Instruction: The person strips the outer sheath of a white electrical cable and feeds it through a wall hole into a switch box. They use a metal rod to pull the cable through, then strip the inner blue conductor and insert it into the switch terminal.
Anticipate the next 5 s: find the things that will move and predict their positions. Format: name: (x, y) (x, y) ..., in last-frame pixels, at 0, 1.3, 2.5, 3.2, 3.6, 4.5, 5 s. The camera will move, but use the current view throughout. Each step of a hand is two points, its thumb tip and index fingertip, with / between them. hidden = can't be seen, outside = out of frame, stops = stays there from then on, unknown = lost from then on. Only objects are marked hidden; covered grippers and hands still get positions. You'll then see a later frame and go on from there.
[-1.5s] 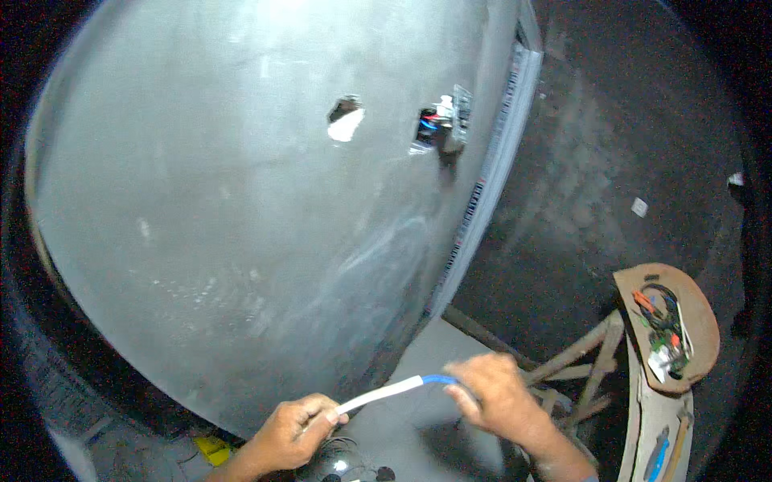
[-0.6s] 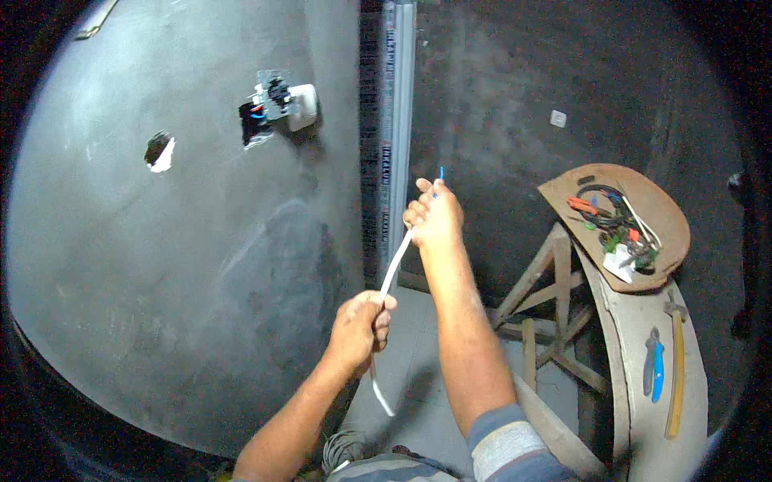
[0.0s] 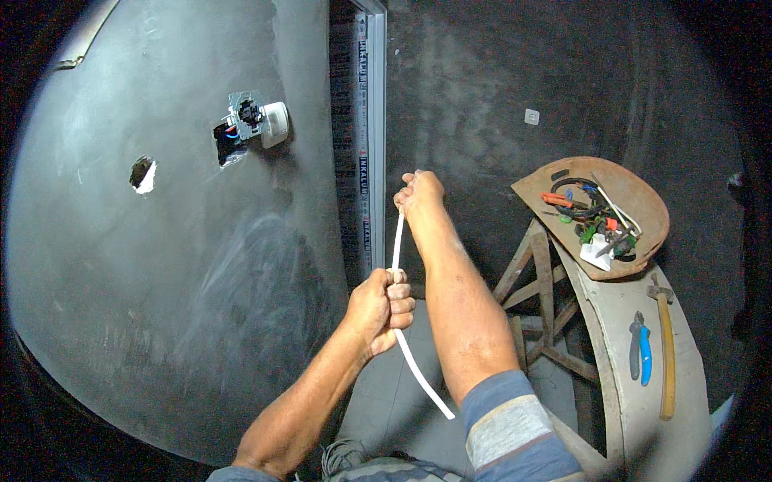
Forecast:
white cable with blue inner wire: (399, 235) (464, 212) (355, 304) (343, 364) hidden hidden (318, 326)
white outer cable sheath: (410, 359) (340, 453) hidden hidden hidden hidden hidden
left hand: (393, 275)/(394, 283) (312, 365)/(322, 382) (287, 378)/(287, 365) (263, 404)/(280, 398) (283, 477)/(300, 455) (244, 459)/(279, 439) (249, 329)/(255, 324)
right hand: (416, 170)/(407, 174) (511, 109)/(507, 113) (458, 255)/(452, 269) (376, 356)/(360, 340) (440, 379)/(425, 365) (411, 344)/(406, 337) (374, 338)/(362, 322)

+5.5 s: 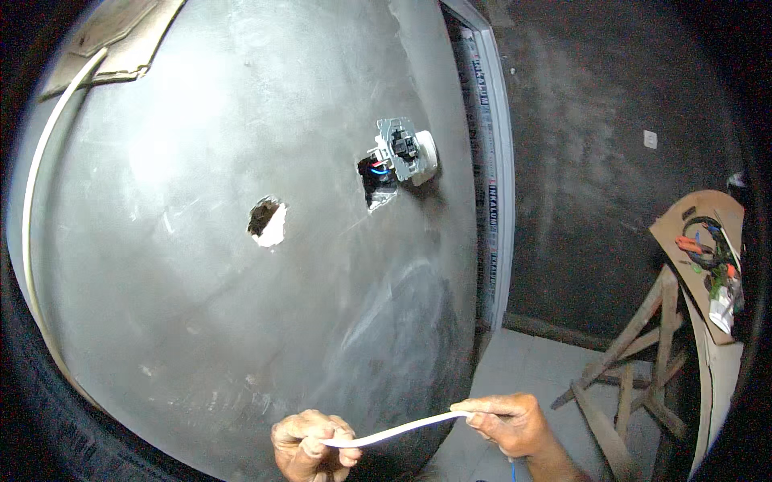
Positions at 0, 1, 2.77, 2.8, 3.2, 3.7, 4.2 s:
white cable with blue inner wire: (425, 422) (426, 211) (434, 277) (432, 276) (420, 247) (417, 238) (423, 249)
switch mechanism with metal frame: (399, 147) (385, 126) (367, 125) stops
left hand: (305, 434)/(309, 432) (349, 165)/(343, 105) (351, 231)/(331, 196) (349, 243)/(330, 198) (279, 314)/(259, 291) (278, 315)/(260, 297) (267, 309)/(250, 292)
right hand: (470, 420)/(456, 408) (467, 227)/(452, 214) (393, 211)/(378, 200) (391, 209)/(374, 200) (383, 200)/(371, 191) (391, 193)/(374, 182) (381, 192)/(367, 181)

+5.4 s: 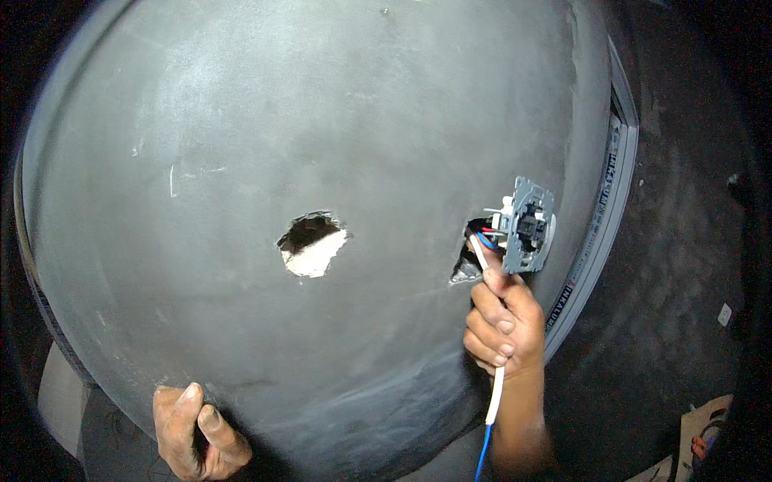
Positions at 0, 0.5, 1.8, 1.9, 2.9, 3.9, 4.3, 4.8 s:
white cable with blue inner wire: (499, 374) (473, 402) (462, 435) (477, 422) (461, 426) (472, 388) (467, 394) (513, 326)
switch mechanism with metal frame: (527, 225) (527, 225) (537, 236) (541, 235) (534, 284) (534, 284) (534, 284) hidden
left hand: (204, 416)/(186, 395) (205, 423)/(198, 412) (568, 289)/(539, 245) (574, 285)/(541, 253) (268, 367)/(250, 337) (351, 386)/(296, 276) (359, 447)/(299, 356) outside
right hand: (498, 272)/(489, 268) (484, 303)/(466, 266) (493, 300)/(489, 266) (492, 299)/(488, 264) (464, 352)/(461, 291) (453, 327)/(436, 298) (453, 335)/(448, 285) (508, 267)/(500, 259)

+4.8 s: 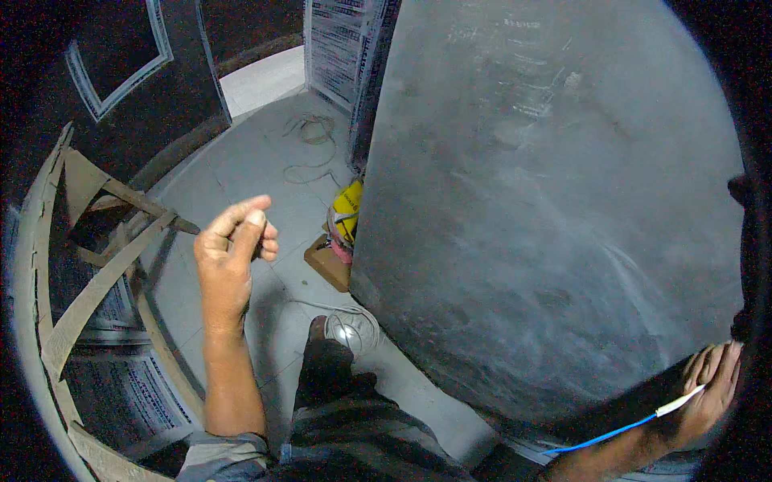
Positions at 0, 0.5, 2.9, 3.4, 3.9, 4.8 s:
white cable with blue inner wire: (679, 401) (697, 365) hidden hidden hidden hidden
left hand: (258, 208)/(268, 198) (274, 175)/(277, 166) (141, 230)/(141, 224) (226, 215)/(229, 210) (298, 270)/(298, 270) (319, 246)/(328, 240)

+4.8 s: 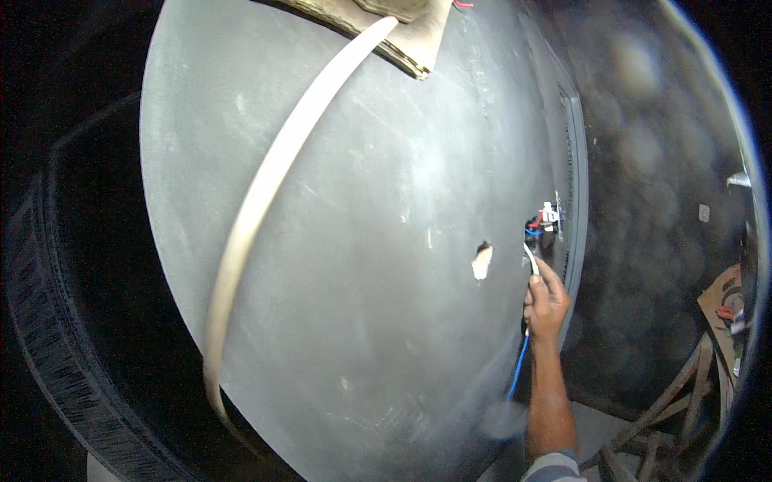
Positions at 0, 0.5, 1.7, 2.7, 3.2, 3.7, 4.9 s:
white cable with blue inner wire: (531, 307) (528, 311) (561, 313) stops
metal rod: hidden hidden hidden hidden (734, 337) (700, 254) (495, 371)
left hand: outside outside outside outside/(537, 473) outside/(537, 475) (562, 465)/(565, 452) (534, 423)/(530, 405)
right hand: (533, 277)/(534, 261) (522, 276)/(521, 256) (701, 334)/(698, 327) unknown

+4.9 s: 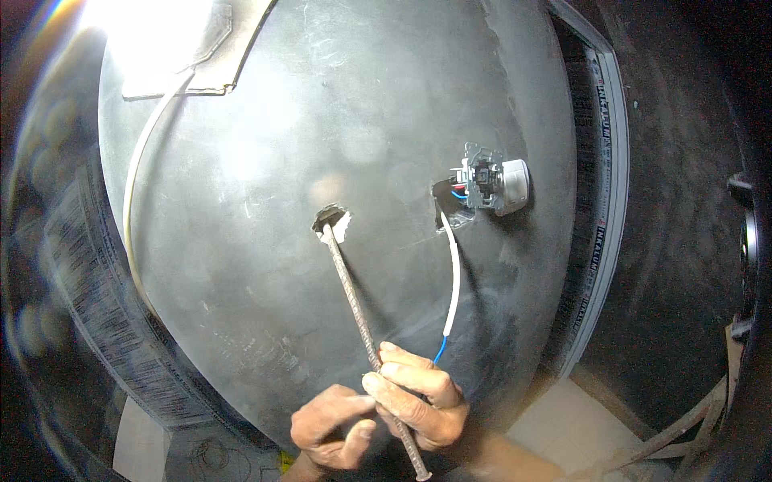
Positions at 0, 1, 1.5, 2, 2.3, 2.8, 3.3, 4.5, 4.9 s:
white cable with blue inner wire: (455, 295) (455, 295) (455, 295) (455, 304) (501, 280) (507, 270) (494, 274) (470, 286) (446, 275)
metal rod: (372, 349) (369, 327) (363, 324) (338, 325) (354, 323) (347, 332) (351, 331) (337, 260) (313, 258)
left hand: (374, 419)/(371, 397) (373, 330)/(371, 302) (366, 329)/(367, 302) (341, 331)/(343, 300) (357, 330)/(355, 299) (369, 328)/(359, 302) (369, 315)/(361, 291) (374, 229)/(358, 216) (356, 226)/(349, 216)
right hand: (378, 395)/(372, 381) (381, 398)/(379, 357) (373, 389)/(373, 354) (450, 287)/(459, 254) (477, 235)/(465, 212) (466, 223)/(447, 215) (464, 211)/(450, 213) (456, 208)/(456, 232) (447, 194)/(435, 202)

